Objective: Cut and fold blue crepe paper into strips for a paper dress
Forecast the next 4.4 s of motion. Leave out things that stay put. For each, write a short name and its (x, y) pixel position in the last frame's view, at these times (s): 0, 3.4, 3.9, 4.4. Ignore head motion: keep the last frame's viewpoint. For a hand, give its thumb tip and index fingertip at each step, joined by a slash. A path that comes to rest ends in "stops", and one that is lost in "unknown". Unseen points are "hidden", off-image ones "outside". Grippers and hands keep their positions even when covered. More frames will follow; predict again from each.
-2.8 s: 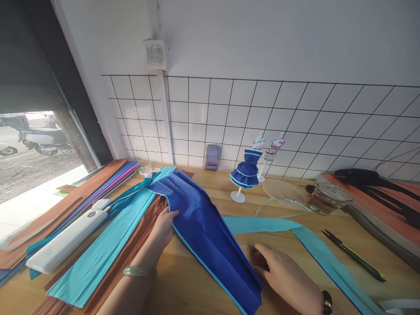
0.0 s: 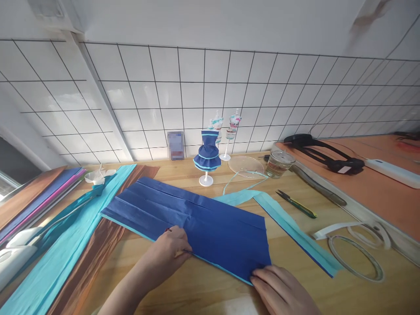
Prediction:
left hand: (189, 251)/(193, 259) (155, 229)/(163, 230) (149, 233)/(163, 232) (154, 233)/(159, 232)
right hand: (264, 299)/(252, 283) (282, 283)/(269, 267) unknown

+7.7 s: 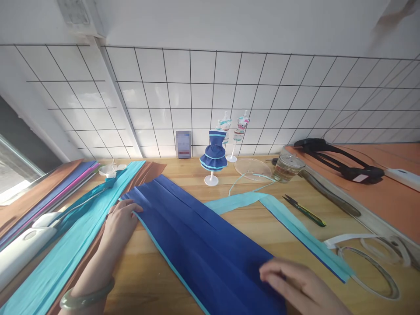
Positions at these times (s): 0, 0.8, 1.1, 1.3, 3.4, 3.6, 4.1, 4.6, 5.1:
dark blue crepe paper sheet with light blue edge: (200, 245) (193, 240) (197, 241) (196, 241) (196, 225) (201, 232) (206, 238) stops
black and yellow thread snips: (304, 211) (304, 211) (304, 211) (304, 211) (304, 211) (302, 207) (314, 198) (243, 228) (232, 217)
left hand: (132, 215)/(141, 210) (141, 204)/(126, 194) (150, 207)/(141, 195) (150, 206)/(141, 194) (158, 210)/(158, 206) (160, 211)/(159, 207) (164, 210)/(161, 207) (165, 213)/(160, 208) (160, 211)/(159, 207)
right hand: (265, 265)/(258, 266) (233, 232)/(237, 239) (227, 232)/(224, 230) (230, 226)/(226, 228) (322, 214)/(317, 218) (305, 208)/(306, 208) (320, 203)/(317, 198) (236, 232)/(239, 233) (226, 220)/(231, 225)

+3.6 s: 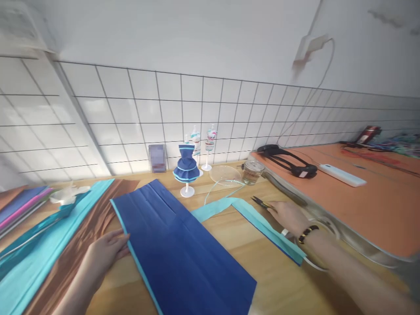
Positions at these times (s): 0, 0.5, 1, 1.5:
dark blue crepe paper sheet with light blue edge: (178, 249) (183, 255) (183, 261) (181, 259)
black and yellow thread snips: (265, 206) (272, 197) (217, 237) (207, 227)
right hand: (267, 207)/(269, 207) (276, 201)/(274, 196) (210, 242)/(214, 242) (202, 231)/(207, 235)

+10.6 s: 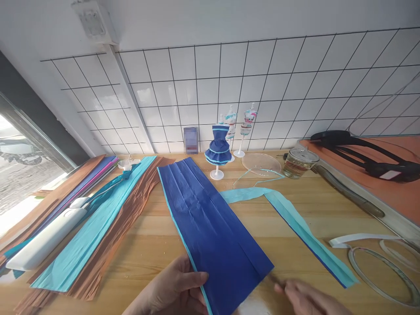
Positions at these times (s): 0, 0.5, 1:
left hand: (211, 275)/(219, 277) (213, 279)/(223, 265) (210, 281)/(223, 265)

